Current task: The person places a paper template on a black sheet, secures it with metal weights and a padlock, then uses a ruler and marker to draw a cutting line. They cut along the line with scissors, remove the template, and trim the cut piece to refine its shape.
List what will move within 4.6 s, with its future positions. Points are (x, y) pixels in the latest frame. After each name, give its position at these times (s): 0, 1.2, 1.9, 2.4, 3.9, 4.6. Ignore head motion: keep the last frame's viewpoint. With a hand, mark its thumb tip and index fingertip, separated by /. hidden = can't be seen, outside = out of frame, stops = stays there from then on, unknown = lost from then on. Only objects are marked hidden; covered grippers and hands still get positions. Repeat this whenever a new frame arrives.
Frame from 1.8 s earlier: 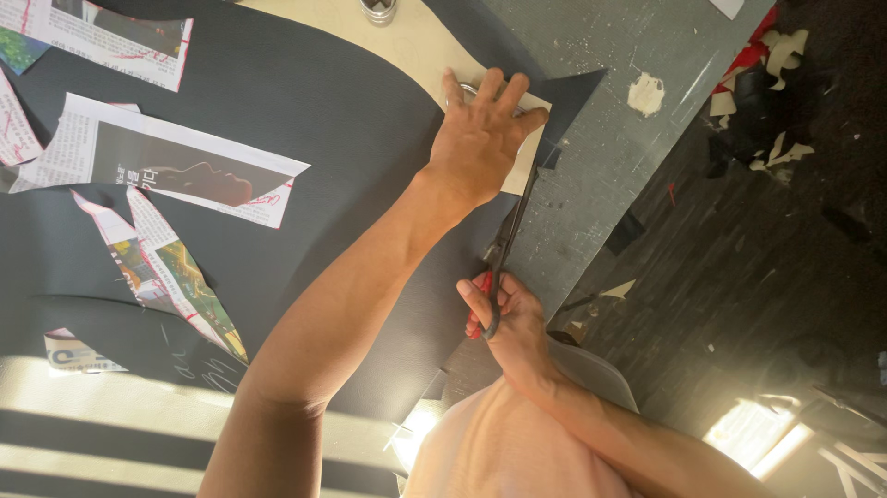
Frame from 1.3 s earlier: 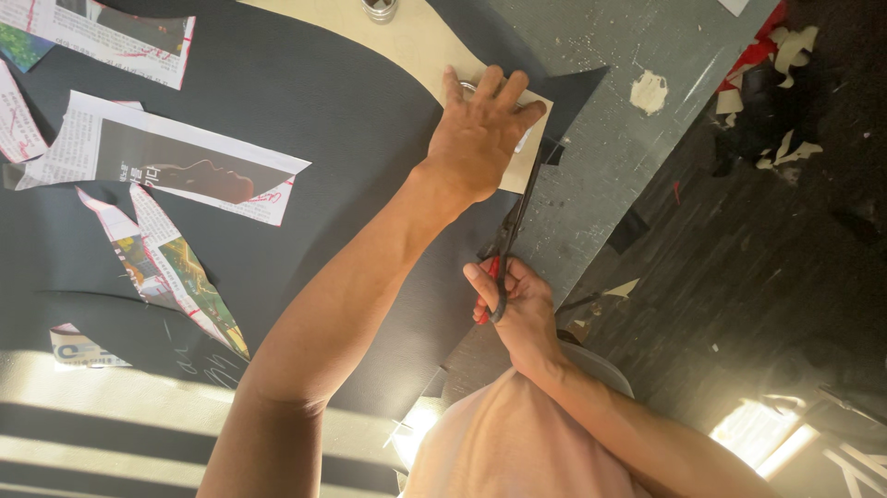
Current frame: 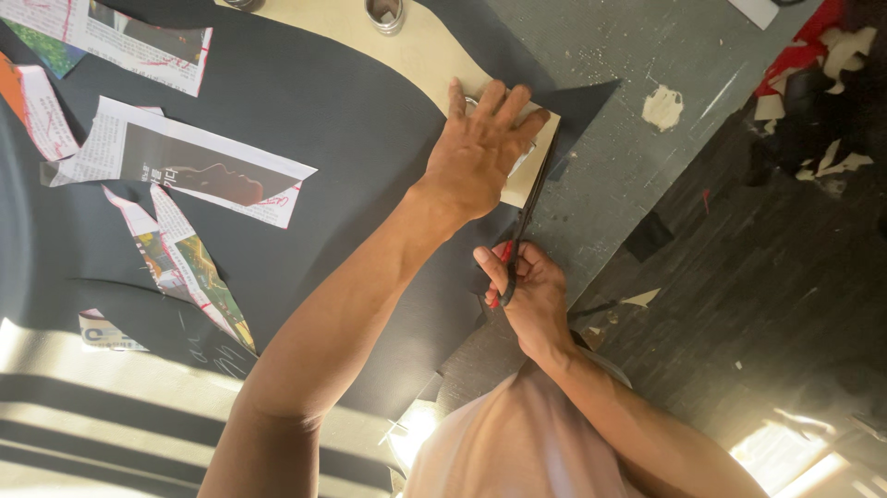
scissors with red and black handles: (517, 235) (649, 148) (686, 102) (669, 97) (639, 87) (609, 78)
left hand: (500, 165)/(546, 109) (510, 154)/(549, 98) (534, 143)/(563, 50) (535, 148)/(568, 46) (537, 149)/(538, 31) (532, 137)/(537, 29)
right hand: (481, 252)/(493, 260) (670, 206)/(662, 193) (727, 162)/(716, 146) (695, 159)/(691, 141) (642, 151)/(650, 133) (606, 138)/(617, 127)

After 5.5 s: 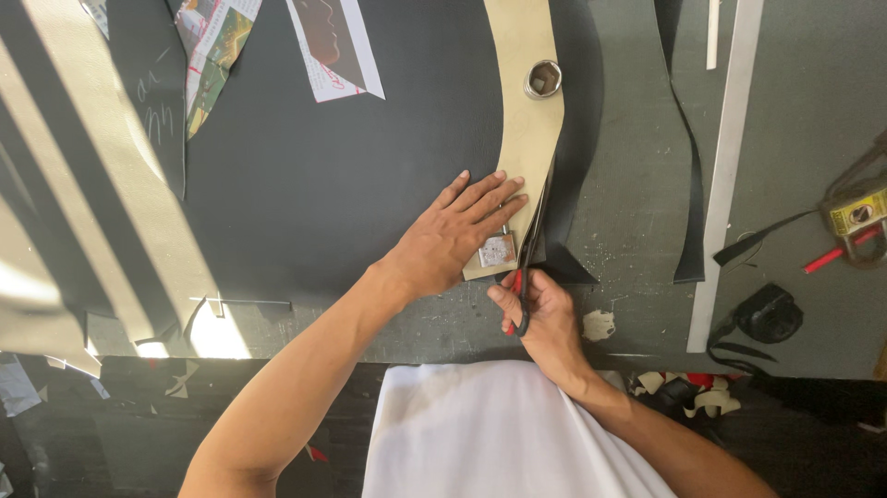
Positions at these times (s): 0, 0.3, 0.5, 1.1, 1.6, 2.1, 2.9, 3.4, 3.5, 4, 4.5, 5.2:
scissors with red and black handles: (528, 252) (529, 250) (528, 249) (534, 242) (537, 232) (542, 214) (571, 198) (577, 182) (577, 169) (579, 137) (576, 113) (577, 91)
smaller chrome hex socket weight: (543, 79) (543, 79) (543, 79) (543, 79) (543, 79) (543, 79) (543, 79) (526, 103) (525, 100) stops
left hand: (454, 258)/(523, 195) (453, 260)/(523, 194) (452, 262)/(523, 195) (453, 262)/(522, 195) (458, 250)/(525, 189) (447, 253)/(518, 190) (510, 127)/(517, 26) (527, 128)/(529, 73) (525, 126)/(528, 73) (525, 120)/(524, 65) stops
right hand: (493, 291)/(502, 290) (493, 290)/(504, 290) (493, 288)/(504, 289) (497, 279)/(510, 284) (501, 268)/(512, 270) (506, 253)/(517, 257) (542, 246)/(557, 244) (546, 232)/(565, 227) (547, 223)/(564, 215) (549, 196)/(567, 189) (547, 172)/(564, 167) (543, 144)/(558, 143)

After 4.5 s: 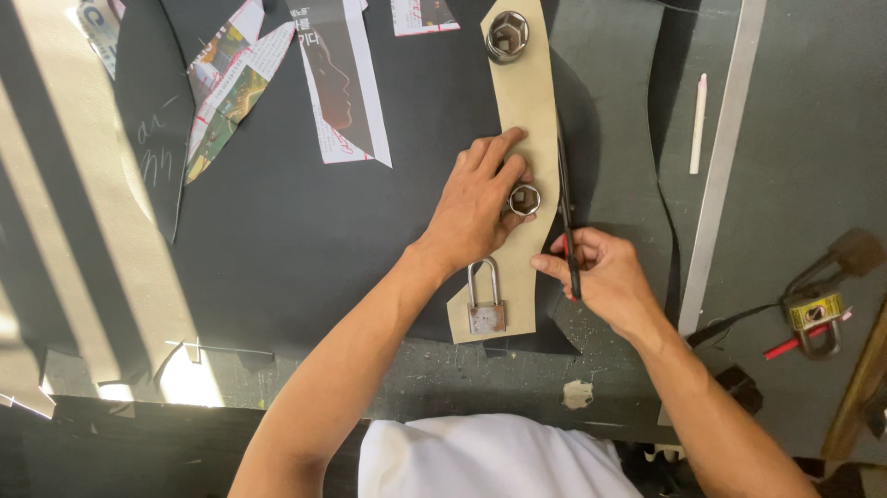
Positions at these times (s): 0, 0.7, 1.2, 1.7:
scissors with red and black handles: (567, 214) (569, 198) (564, 195) (563, 190)
right hand: (538, 265)/(552, 259) (537, 241)/(549, 239) stops

